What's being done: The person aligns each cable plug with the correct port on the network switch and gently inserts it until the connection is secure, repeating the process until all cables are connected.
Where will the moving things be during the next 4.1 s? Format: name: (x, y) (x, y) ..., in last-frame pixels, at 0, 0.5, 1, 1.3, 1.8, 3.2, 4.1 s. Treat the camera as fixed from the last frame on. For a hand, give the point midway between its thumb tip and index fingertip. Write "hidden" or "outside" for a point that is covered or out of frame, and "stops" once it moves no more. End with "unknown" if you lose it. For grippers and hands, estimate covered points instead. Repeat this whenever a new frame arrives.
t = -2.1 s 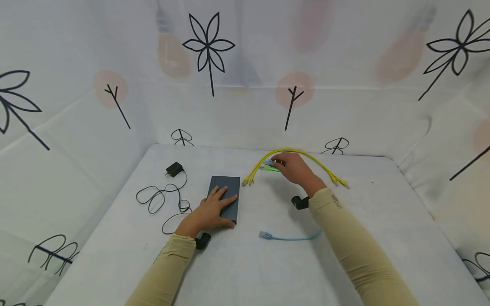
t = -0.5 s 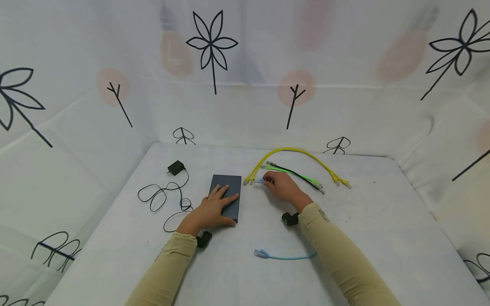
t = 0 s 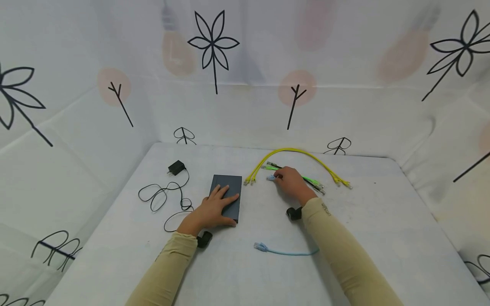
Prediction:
light blue ethernet cable: (314, 252) (315, 248) (329, 217) (329, 217) (329, 217) (328, 215) (320, 207)
right hand: (281, 179) (284, 179) (280, 190) (275, 204) (274, 231) (268, 227) (261, 218)

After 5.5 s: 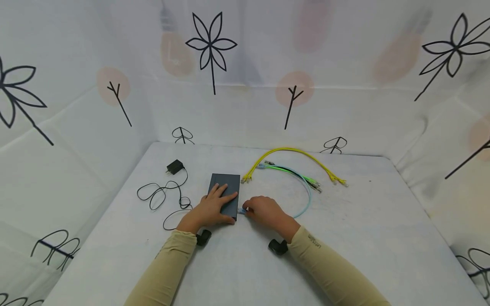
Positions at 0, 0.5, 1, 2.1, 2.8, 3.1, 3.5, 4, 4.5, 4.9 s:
right hand: (251, 214) (251, 213) (250, 213) (248, 212) (248, 213) (248, 213) (252, 210) (270, 194) (289, 179) (308, 171)

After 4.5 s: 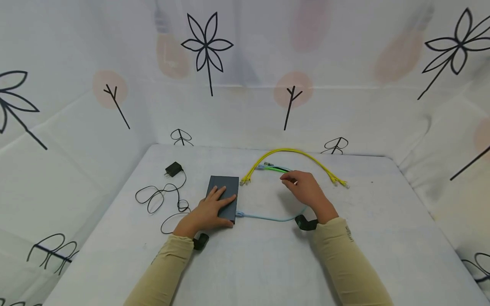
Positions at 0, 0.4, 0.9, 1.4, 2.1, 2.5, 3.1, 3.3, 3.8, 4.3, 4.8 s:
right hand: (289, 181) (308, 173) (328, 170) (340, 174) (349, 179) (353, 181) (350, 180) (346, 177) (335, 176) (338, 169) (347, 162)

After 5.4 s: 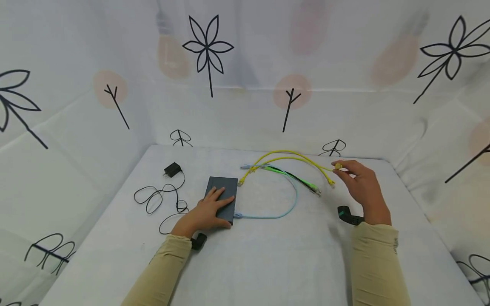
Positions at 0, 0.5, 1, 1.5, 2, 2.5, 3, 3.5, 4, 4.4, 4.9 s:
yellow ethernet cable: (296, 158) (299, 162) (305, 168) (313, 177) (318, 185) (317, 189) (315, 188) (314, 189) (312, 189) (310, 190) (309, 191)
right hand: (342, 168) (330, 190) (324, 201) (309, 215) (286, 219) (273, 212) (269, 210) (265, 209) (262, 210) (258, 210) (253, 211)

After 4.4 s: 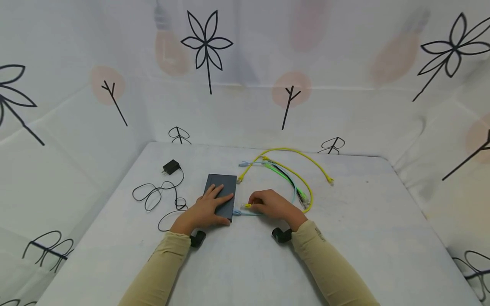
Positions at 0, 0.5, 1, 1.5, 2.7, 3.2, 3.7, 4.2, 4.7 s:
yellow ethernet cable: (309, 188) (308, 187) (305, 186) (305, 188) (301, 188) (300, 188) (305, 189) (304, 197) (304, 197)
right hand: (257, 207) (252, 208) (248, 209) (247, 209) (245, 209) (244, 208) (246, 209) (256, 208) (272, 197)

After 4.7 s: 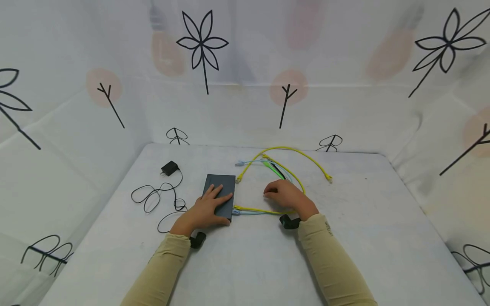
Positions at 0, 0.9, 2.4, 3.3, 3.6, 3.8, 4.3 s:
short black ethernet cable: (282, 174) (283, 176) (274, 178) (271, 177) (267, 179) (267, 176) (270, 164)
right hand: (271, 196) (291, 188) (287, 187) (283, 187) (281, 187) (281, 185) (284, 179)

